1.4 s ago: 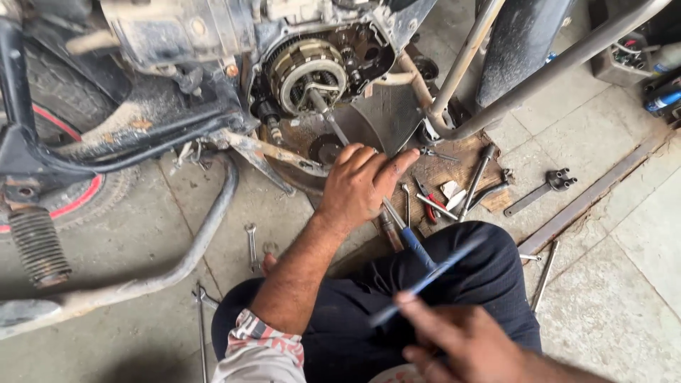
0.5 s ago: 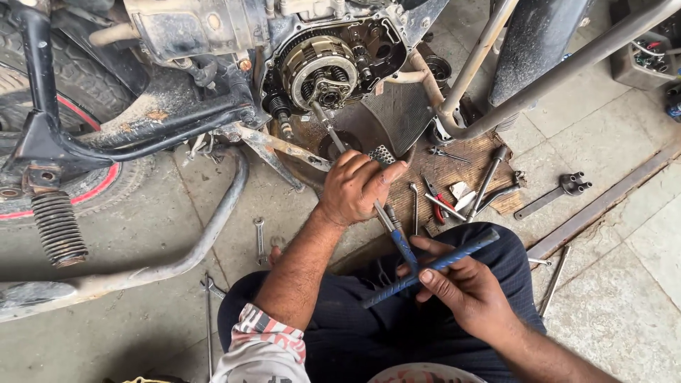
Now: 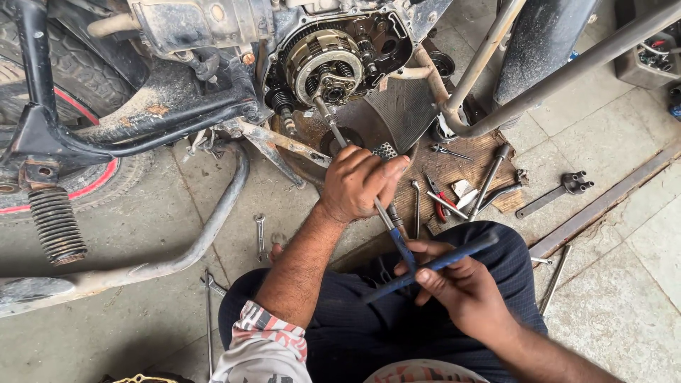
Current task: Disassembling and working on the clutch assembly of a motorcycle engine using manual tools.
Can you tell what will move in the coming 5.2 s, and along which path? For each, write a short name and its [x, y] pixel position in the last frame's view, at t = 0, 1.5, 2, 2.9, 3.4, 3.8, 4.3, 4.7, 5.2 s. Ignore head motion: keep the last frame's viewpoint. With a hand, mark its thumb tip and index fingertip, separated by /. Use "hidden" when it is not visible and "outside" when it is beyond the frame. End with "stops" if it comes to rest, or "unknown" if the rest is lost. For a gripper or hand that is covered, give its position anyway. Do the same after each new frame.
left hand: [394, 167]/[403, 155] [404, 182]/[415, 176] [402, 177]/[413, 167] [400, 163]/[407, 152] [391, 165]/[402, 148] [386, 163]/[401, 147] [384, 161]/[402, 146] [379, 160]/[397, 143] [384, 165]/[398, 150]
right hand: [424, 277]/[410, 248] [433, 294]/[449, 228] [445, 285]/[448, 241] [409, 361]/[386, 305] [436, 306]/[458, 240] [415, 344]/[397, 286] [426, 326]/[434, 269] [423, 345]/[404, 290] [462, 284]/[447, 280]

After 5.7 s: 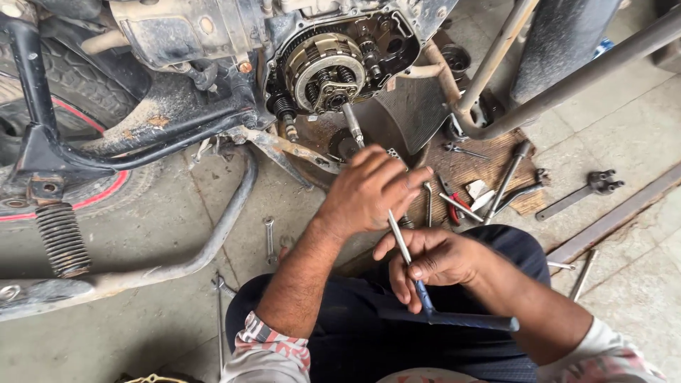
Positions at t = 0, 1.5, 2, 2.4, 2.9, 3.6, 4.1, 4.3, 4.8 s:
T-handle socket wrench with blue grip: [392, 219] [384, 207] [377, 207] [371, 210] [375, 209] [385, 199] [385, 200] [383, 200] [370, 204]
left hand: [414, 194]/[430, 170] [309, 130]/[320, 91] [309, 119]/[325, 88] [323, 118]/[325, 88] [327, 120]/[321, 89] stops
right hand: [415, 268]/[377, 257] [422, 257]/[367, 245] [413, 256]/[362, 244] [401, 258]/[360, 245] [404, 259]/[383, 248] [416, 252]/[387, 243] [416, 253]/[387, 243] [414, 251]/[383, 242] [404, 257]/[376, 251]

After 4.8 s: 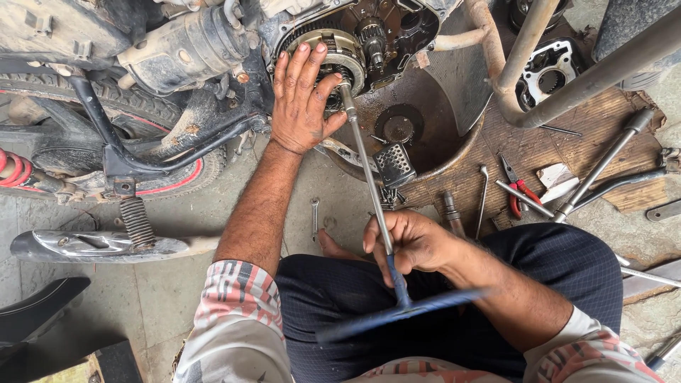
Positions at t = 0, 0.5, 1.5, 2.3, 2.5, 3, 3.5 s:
T-handle socket wrench with blue grip: [377, 202] [374, 203] [377, 204] [366, 218] [356, 218] [359, 211] [346, 213]
left hand: [354, 107]/[339, 77] [356, 112]/[342, 78] [356, 118]/[345, 81] [368, 99]/[316, 64] [367, 102]/[316, 68] [371, 104]/[320, 68] [355, 91]/[313, 73]
right hand: [405, 263]/[379, 252] [404, 260]/[348, 232] [408, 267]/[384, 257] [391, 286]/[360, 268] [379, 292]/[350, 271] [383, 289]/[370, 272] [369, 278]/[344, 254]

